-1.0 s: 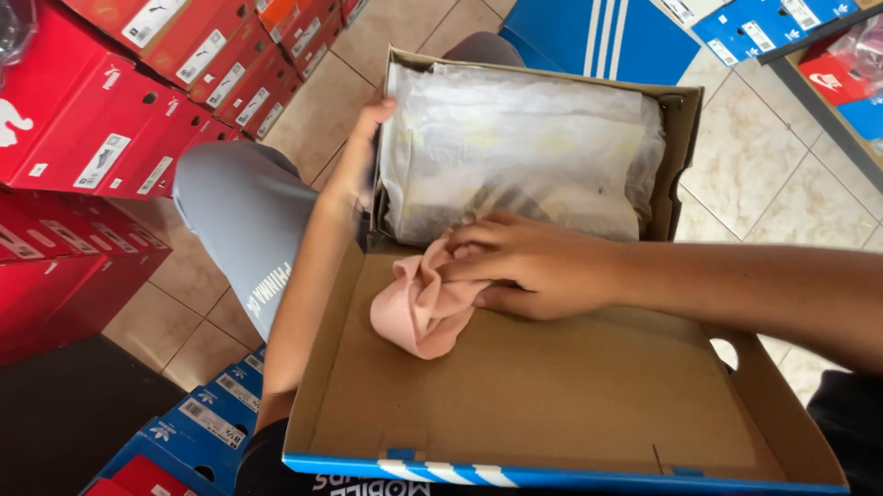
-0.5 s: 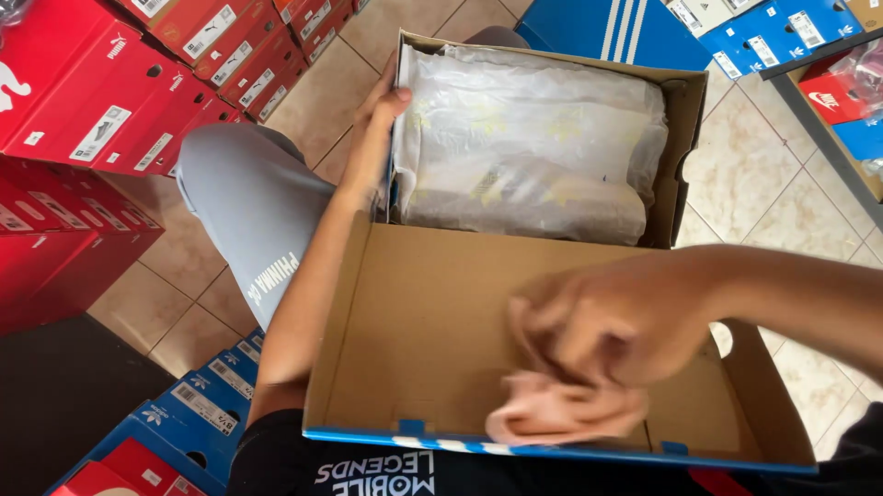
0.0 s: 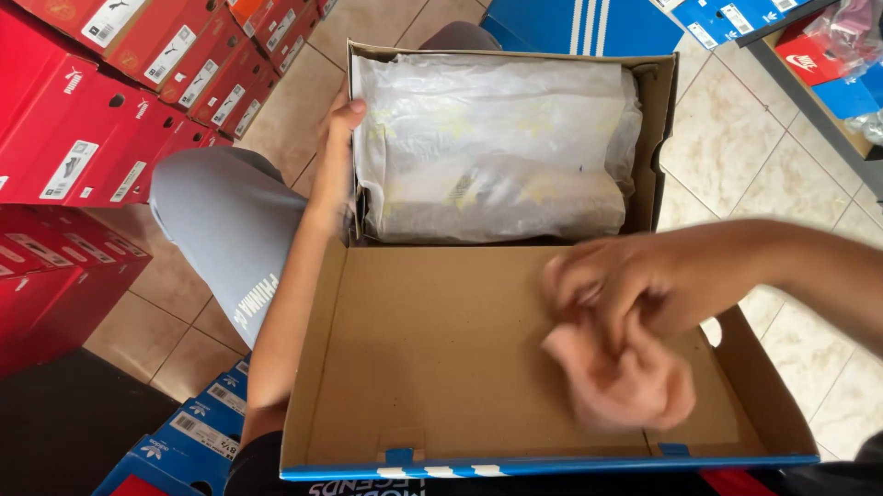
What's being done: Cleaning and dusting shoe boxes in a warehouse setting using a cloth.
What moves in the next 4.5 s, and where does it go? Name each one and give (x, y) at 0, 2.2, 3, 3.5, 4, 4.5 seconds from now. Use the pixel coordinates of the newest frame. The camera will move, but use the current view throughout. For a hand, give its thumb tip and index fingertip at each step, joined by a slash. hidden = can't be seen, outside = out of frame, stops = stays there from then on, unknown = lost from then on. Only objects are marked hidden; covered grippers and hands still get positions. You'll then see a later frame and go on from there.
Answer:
pink cloth: (621, 375) (684, 230) (487, 198) (258, 340) (239, 325) (237, 323)
blue Adidas shoe box: (510, 255) (562, 121) (269, 148) (84, 407) (148, 399) (183, 376)
left hand: (358, 107)/(379, 70) (441, 103)/(423, 76) (223, 382)/(213, 312) (98, 477)/(124, 487) (158, 433)/(189, 423) (182, 396)/(208, 410)
right hand: (609, 337)/(617, 353) (694, 136)/(615, 180) (434, 82)/(407, 138) (141, 351)/(141, 289) (168, 351)/(179, 301) (201, 345)/(197, 318)

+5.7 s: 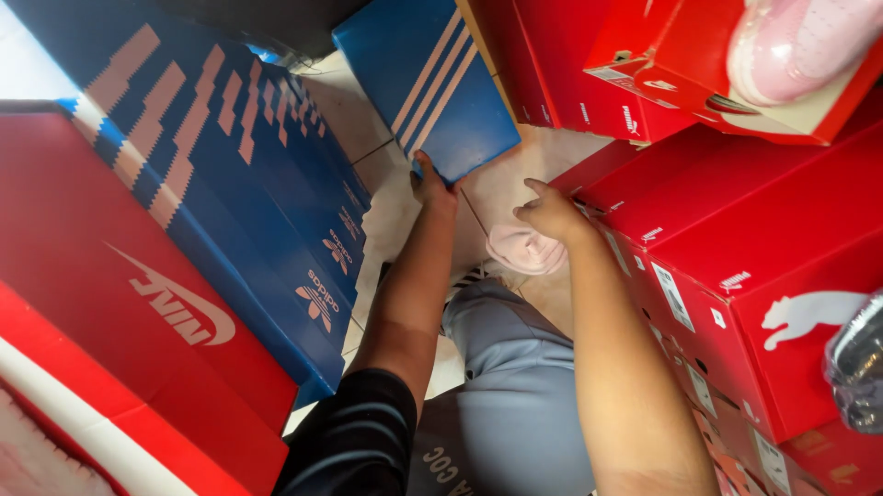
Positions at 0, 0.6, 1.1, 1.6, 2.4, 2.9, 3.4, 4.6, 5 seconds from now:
pink cloth: (524, 248) (652, 284) outside outside outside outside outside outside (624, 206)
blue Adidas shoe box: (428, 83) (592, 238) (592, 238) (592, 238) (592, 238) (592, 238) (592, 238) hidden hidden
blue Adidas shoe box: outside outside outside outside outside outside outside (591, 141) (557, 119)
left hand: (415, 150)/(413, 172) (612, 265)/(619, 222) outside outside outside (833, 359)/outside outside (554, 251)/(552, 216) (525, 162)/(519, 161)
right hand: (515, 213)/(524, 184) (743, 294)/(750, 287) outside outside outside outside outside outside (634, 186)/(645, 188)

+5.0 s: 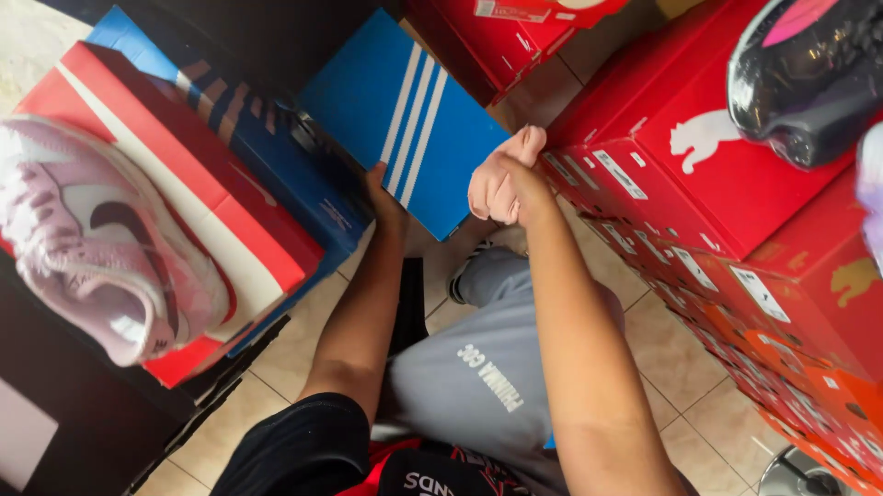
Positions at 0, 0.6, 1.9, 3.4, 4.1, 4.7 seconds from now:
pink cloth: (499, 176) (489, 195) (534, 139) outside (797, 483) (542, 184)
blue Adidas shoe box: (407, 121) (424, 127) (426, 72) hidden hidden hidden
blue Adidas shoe box: hidden hidden hidden outside outside (466, 45)
left hand: (385, 145)/(392, 151) (412, 150)/(397, 157) (458, 121)/(434, 105) outside (781, 160)/(781, 109) (427, 88)/(386, 84)
right hand: (490, 157)/(517, 164) (484, 177)/(505, 176) (543, 153)/(550, 134) outside (829, 464)/(881, 442) (529, 163)/(549, 157)

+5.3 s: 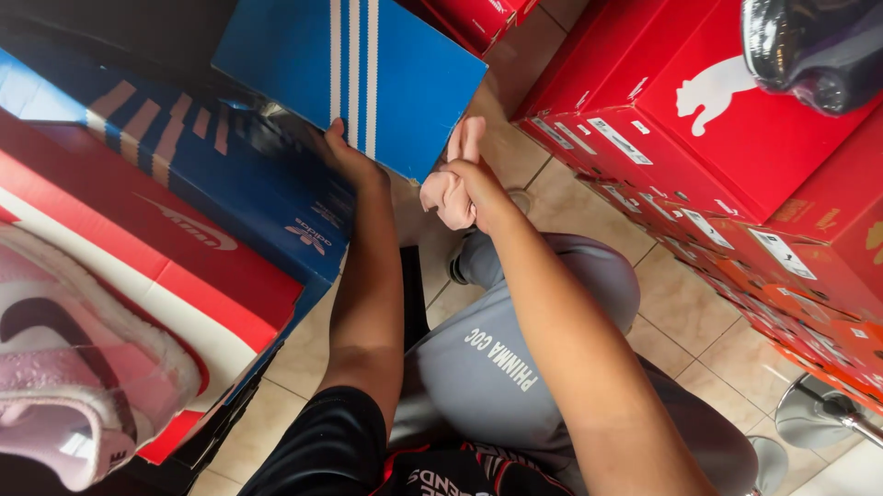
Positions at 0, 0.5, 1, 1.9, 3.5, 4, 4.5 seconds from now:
pink cloth: (450, 182) (418, 173) (472, 143) outside outside (645, 345) (440, 234)
blue Adidas shoe box: (352, 76) (334, 55) (323, 56) hidden hidden hidden hidden
blue Adidas shoe box: outside outside outside outside outside (682, 110) (398, 21)
left hand: (334, 105)/(325, 105) (343, 91)/(331, 93) (335, 94)/(301, 96) (704, 449)/(701, 446) unknown
right hand: (453, 162)/(469, 124) (418, 145)/(420, 136) (481, 165)/(464, 141) outside outside (658, 310)/(688, 230) (449, 210)/(502, 159)

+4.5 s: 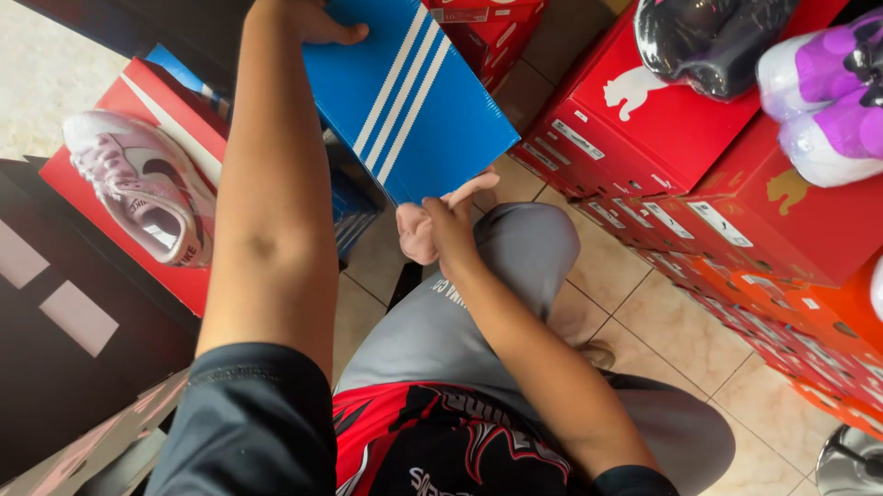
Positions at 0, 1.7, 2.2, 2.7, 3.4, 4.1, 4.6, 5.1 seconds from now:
pink cloth: (428, 223) (481, 150) outside outside outside outside (712, 401) (413, 177)
blue Adidas shoe box: (407, 99) (352, 53) (374, 134) (374, 134) (374, 134) (374, 134) (374, 134) hidden
blue Adidas shoe box: hidden hidden outside outside outside outside (730, 189) (351, 51)
left hand: (369, 37)/outside (349, 50)/(331, 16) (845, 261)/(839, 252) (588, 424)/(588, 423) (549, 482)/(553, 463) outside unknown
right hand: (433, 206)/(469, 179) (481, 137)/(502, 115) outside outside outside outside (717, 369)/(714, 356) (401, 165)/(423, 145)

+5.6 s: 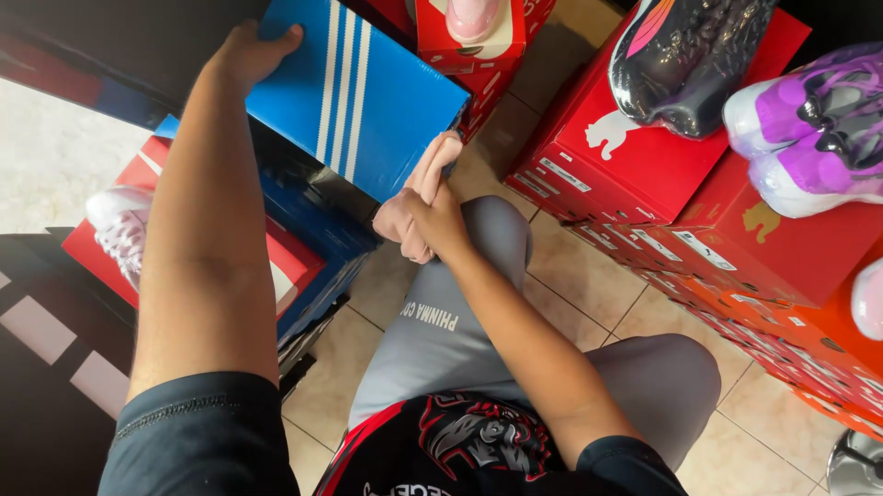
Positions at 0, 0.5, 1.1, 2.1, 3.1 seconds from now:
pink cloth: (417, 200) (467, 160) (481, 147) (563, 54) (385, 110)
blue Adidas shoe box: (352, 96) (337, 83) (348, 99) (310, 97) (310, 97)
red Nike shoe box: (469, 34) (469, 34) (469, 34) outside (231, 143)
pink sneaker: (472, 17) (472, 17) (472, 17) outside (292, 74)
left hand: (299, 31)/(258, 21) outside outside outside/(464, 14) (305, 115)/(286, 114)
right hand: (406, 191)/(415, 172) (459, 168)/(480, 144) (477, 145)/(494, 127) (561, 41)/(582, 12) (375, 99)/(383, 54)

